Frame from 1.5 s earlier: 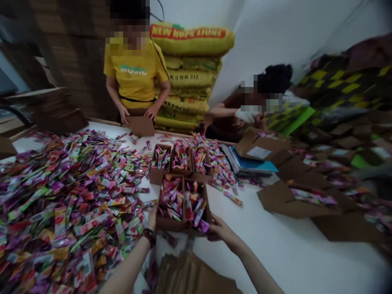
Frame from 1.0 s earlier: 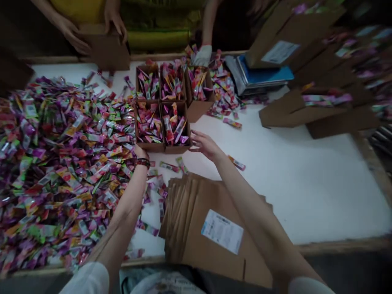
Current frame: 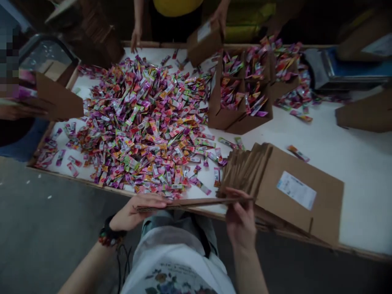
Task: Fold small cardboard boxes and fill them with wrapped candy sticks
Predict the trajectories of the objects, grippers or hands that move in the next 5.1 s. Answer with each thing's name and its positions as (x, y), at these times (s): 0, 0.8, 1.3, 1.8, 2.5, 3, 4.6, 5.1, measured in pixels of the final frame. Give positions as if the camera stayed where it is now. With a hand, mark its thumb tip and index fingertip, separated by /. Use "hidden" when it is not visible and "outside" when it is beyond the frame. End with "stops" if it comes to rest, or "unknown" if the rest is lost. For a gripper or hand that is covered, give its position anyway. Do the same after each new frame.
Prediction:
folding cardboard box with white label: (193, 203) (145, 182) (153, 182) (152, 182) (143, 191) (153, 191) (140, 183) (154, 170)
left hand: (157, 214)/(168, 206) (106, 190)/(115, 177) (123, 191)/(123, 188) (122, 180)/(121, 190) (126, 185)/(122, 180) (155, 208)/(156, 174) (124, 192)/(129, 185) (142, 176)/(147, 171)
right hand: (231, 202)/(237, 195) (165, 187)/(175, 162) (170, 181)/(175, 158) (170, 180)/(174, 158) (150, 211)/(142, 184) (173, 176)/(172, 172) unknown

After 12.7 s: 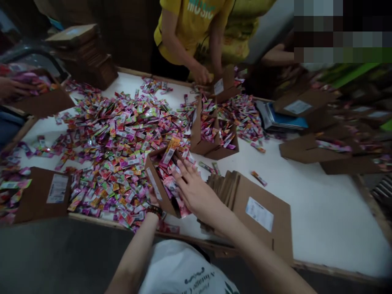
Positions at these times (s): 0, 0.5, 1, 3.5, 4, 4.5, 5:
folding cardboard box with white label: (170, 180) (235, 164) (261, 154) (244, 134) stops
labelled cardboard box filled with candy sticks: (36, 195) hidden hidden (309, 148) (272, 147) (265, 136) (265, 136)
folding cardboard box with white label: (263, 219) (263, 219) (263, 219) (263, 219) (263, 219) (258, 222) (252, 228)
right hand: (178, 189)/(170, 174) (280, 163)/(282, 141) (276, 152)/(274, 144) (357, 156)/(337, 140) (286, 146)/(282, 143) (297, 189)/(301, 191) unknown

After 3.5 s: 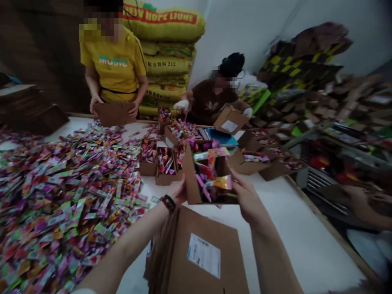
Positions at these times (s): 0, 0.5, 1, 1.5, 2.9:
labelled cardboard box filled with candy sticks: (210, 174) (206, 171) (199, 162) (199, 162) hidden
folding cardboard box with white label: (207, 253) (207, 253) (207, 262) (181, 281) outside
left hand: (183, 175)/(197, 183) (197, 182)/(199, 187) (176, 229)/(167, 210) (108, 293)/(118, 253) outside
right hand: (221, 181)/(215, 167) (213, 169)/(211, 167) (229, 210)/(236, 212) unknown

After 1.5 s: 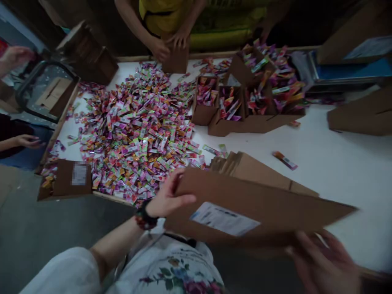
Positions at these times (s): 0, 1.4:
folding cardboard box with white label: (245, 212) (149, 203)
left hand: (196, 198)/(195, 175) (98, 203)/(111, 202)

